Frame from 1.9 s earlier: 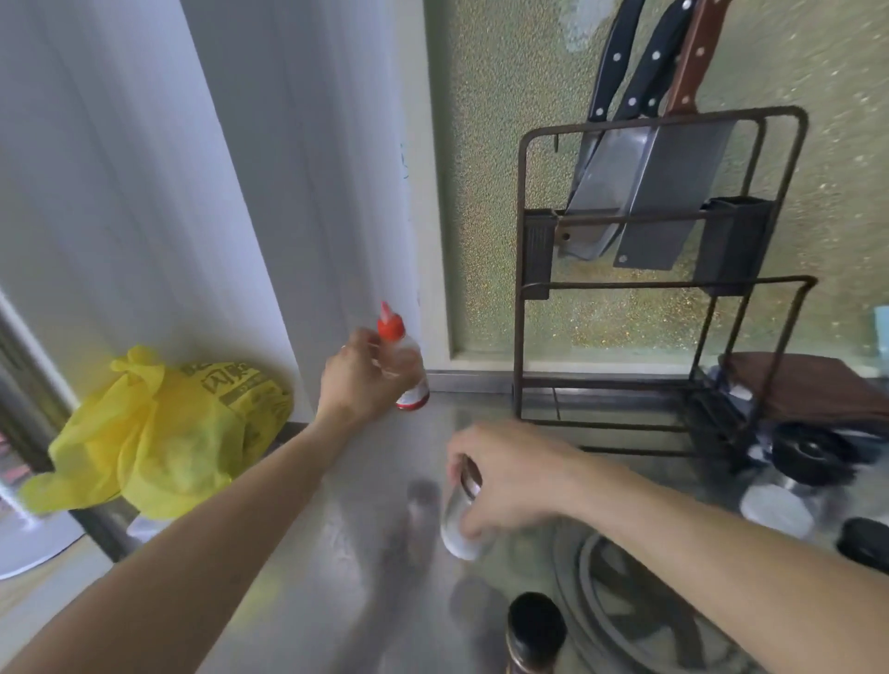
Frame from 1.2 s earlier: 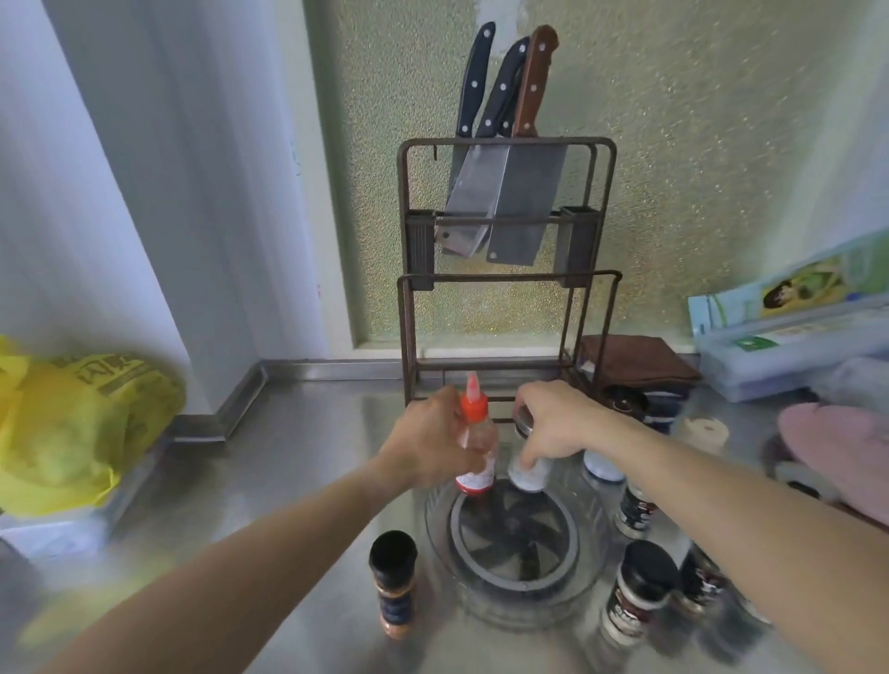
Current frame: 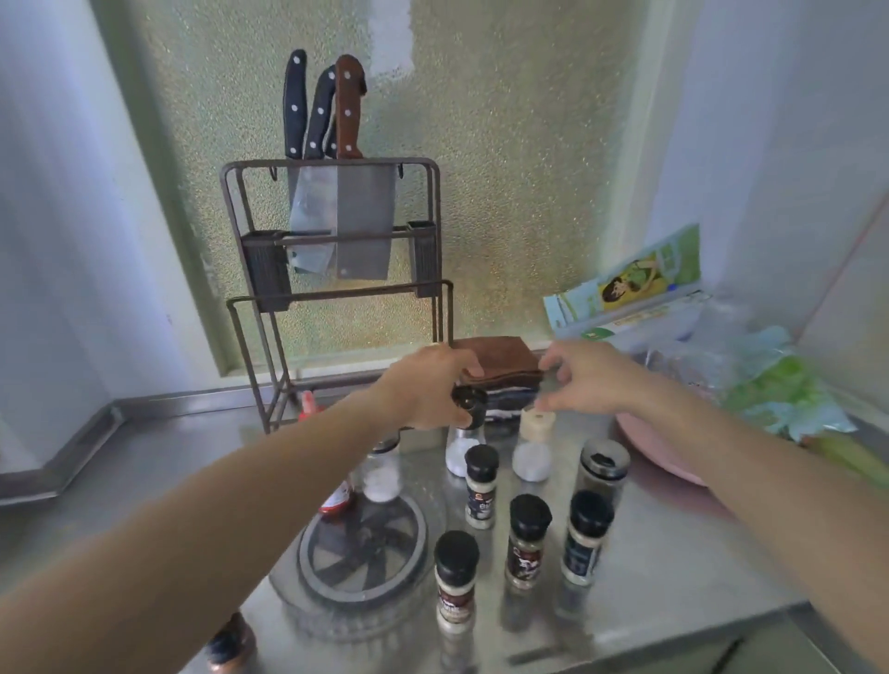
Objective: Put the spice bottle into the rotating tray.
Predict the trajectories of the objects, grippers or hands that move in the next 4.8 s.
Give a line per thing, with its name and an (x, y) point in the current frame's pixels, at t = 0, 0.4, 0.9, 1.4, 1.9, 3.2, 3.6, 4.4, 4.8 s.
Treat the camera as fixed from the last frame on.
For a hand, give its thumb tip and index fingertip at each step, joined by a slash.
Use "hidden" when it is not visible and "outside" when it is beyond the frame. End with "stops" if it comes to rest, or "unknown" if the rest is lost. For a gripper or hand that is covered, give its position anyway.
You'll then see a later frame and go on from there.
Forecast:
salt grinder with black top: (465, 434) (468, 435) (416, 383) (267, 506) (281, 516) (237, 521) stops
salt bottle with beige cap: (533, 445) (534, 449) (497, 348) (387, 475) (400, 497) (401, 521) stops
glass shaker of brown pepper: (600, 475) (600, 475) (600, 475) (600, 475) (600, 475) (606, 476) (361, 507) outside outside
black-capped orange spice bottle: (229, 645) (229, 645) (229, 645) (229, 645) (229, 645) (229, 645) (229, 645) (167, 575) (330, 483)
left hand: (466, 416)/(476, 372) (466, 439)/(483, 399) (417, 387)/(434, 332) (284, 499)/(300, 432) (301, 512)/(291, 446) (473, 464)/(462, 440) (293, 492)/(296, 492) (175, 586)/(168, 529) (336, 468)/(339, 424)
right hand: (532, 405)/(540, 371) (536, 447)/(523, 420) (502, 360)/(495, 300) (403, 468)/(399, 413) (418, 492)/(421, 441) (592, 477)/(590, 435) (386, 464)/(409, 381) (278, 552)/(318, 489) (493, 462)/(474, 425)

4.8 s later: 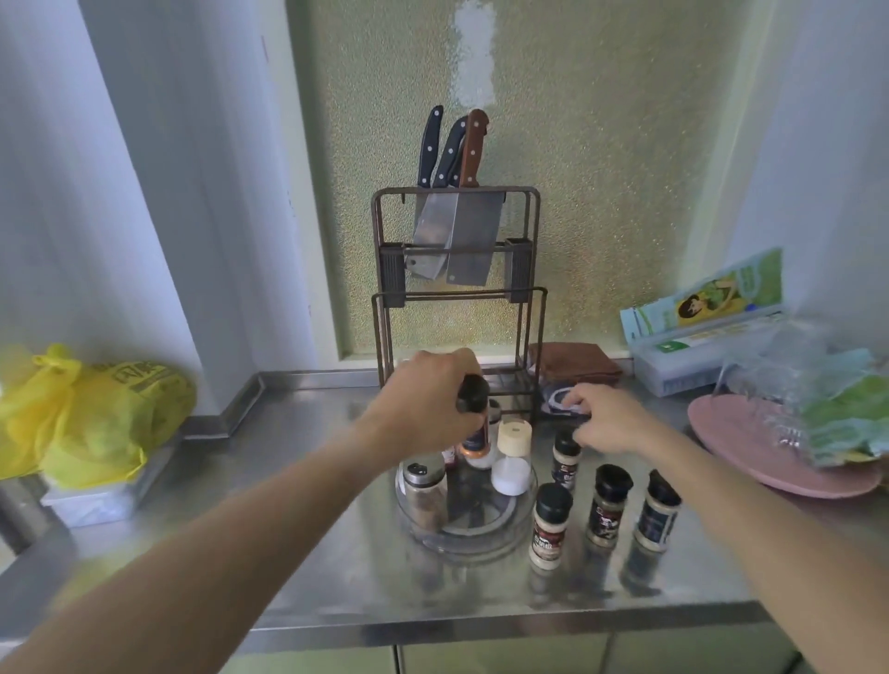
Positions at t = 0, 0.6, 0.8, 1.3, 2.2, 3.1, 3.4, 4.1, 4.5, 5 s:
black-capped orange spice bottle: (474, 422) (470, 475) (465, 495) (458, 510) (442, 504) stops
black-capped pale spice bottle with black and white label: (565, 460) (559, 416) (508, 465) (490, 504) (479, 508) stops
black-capped white spice bottle with red label: (549, 527) (549, 527) (549, 527) (549, 527) (523, 468) (508, 490) stops
black-capped spice bottle with dark red label: (607, 506) (607, 506) (607, 506) (607, 506) (607, 506) (607, 506) (608, 528) (451, 372) (460, 414) (458, 440)
black-capped spice bottle with dark blue label: (658, 511) (658, 511) (658, 511) (658, 511) (658, 511) (658, 511) (665, 514) (488, 376) (484, 428) (478, 446)
left hand: (475, 414)/(477, 385) (475, 468)/(473, 432) (470, 490)/(468, 446) (459, 511)/(465, 453) (484, 500)/(481, 471) (618, 497)/(636, 457) (605, 503)/(625, 474) (451, 352)/(455, 330) (464, 391)/(468, 367) (449, 438)/(460, 426)
right hand: (581, 436)/(564, 408) (548, 411)/(543, 377) (504, 459)/(494, 424) (486, 502)/(481, 450) (523, 456)/(510, 419) (645, 477)/(636, 449) (660, 499)/(647, 473) (485, 372)/(488, 333) (490, 418)/(485, 399) (488, 448)/(485, 425)

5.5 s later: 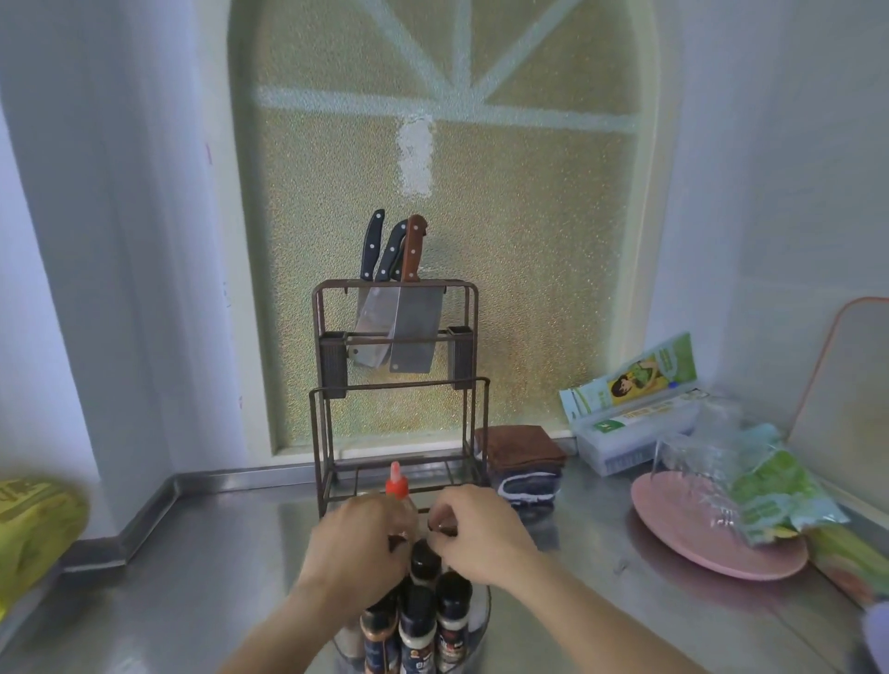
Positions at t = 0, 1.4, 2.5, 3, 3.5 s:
squeeze bottle with red nozzle: (397, 486) (281, 488) (208, 457) (214, 466) (214, 466)
glass salt shaker with metal lid: hidden (325, 511) (246, 465) (251, 473) (251, 473)
salt grinder with black top: hidden (233, 512) (167, 472) (172, 481) (172, 481)
salt bottle with beige cap: hidden (346, 551) (262, 498) (256, 506) (256, 506)
glass shaker of brown pepper: hidden (194, 579) (145, 515) (148, 531) (148, 531)
black-capped orange spice bottle: (379, 641) (233, 609) (168, 539) stops
black-capped pale spice bottle with black and white label: (418, 639) (268, 616) (200, 540) stops
black-capped white spice bottle with red label: (453, 621) (314, 598) (237, 527) (230, 533) (230, 533)
black-capped spice bottle with dark red label: hidden (262, 543) (191, 491) (194, 497) (194, 497)
black-capped spice bottle with dark blue label: (425, 567) (299, 543) (220, 491) stops
clear round rotating tray: (413, 632) (276, 622) (205, 546) stops
left hand: (404, 532)/(412, 519) (192, 635)/(214, 606) (144, 550)/(157, 541) (270, 637)/(271, 614) outside
right hand: (428, 530)/(430, 521) (345, 595)/(335, 582) (265, 522)/(271, 519) (393, 624)/(410, 591) (456, 652)/(467, 650)

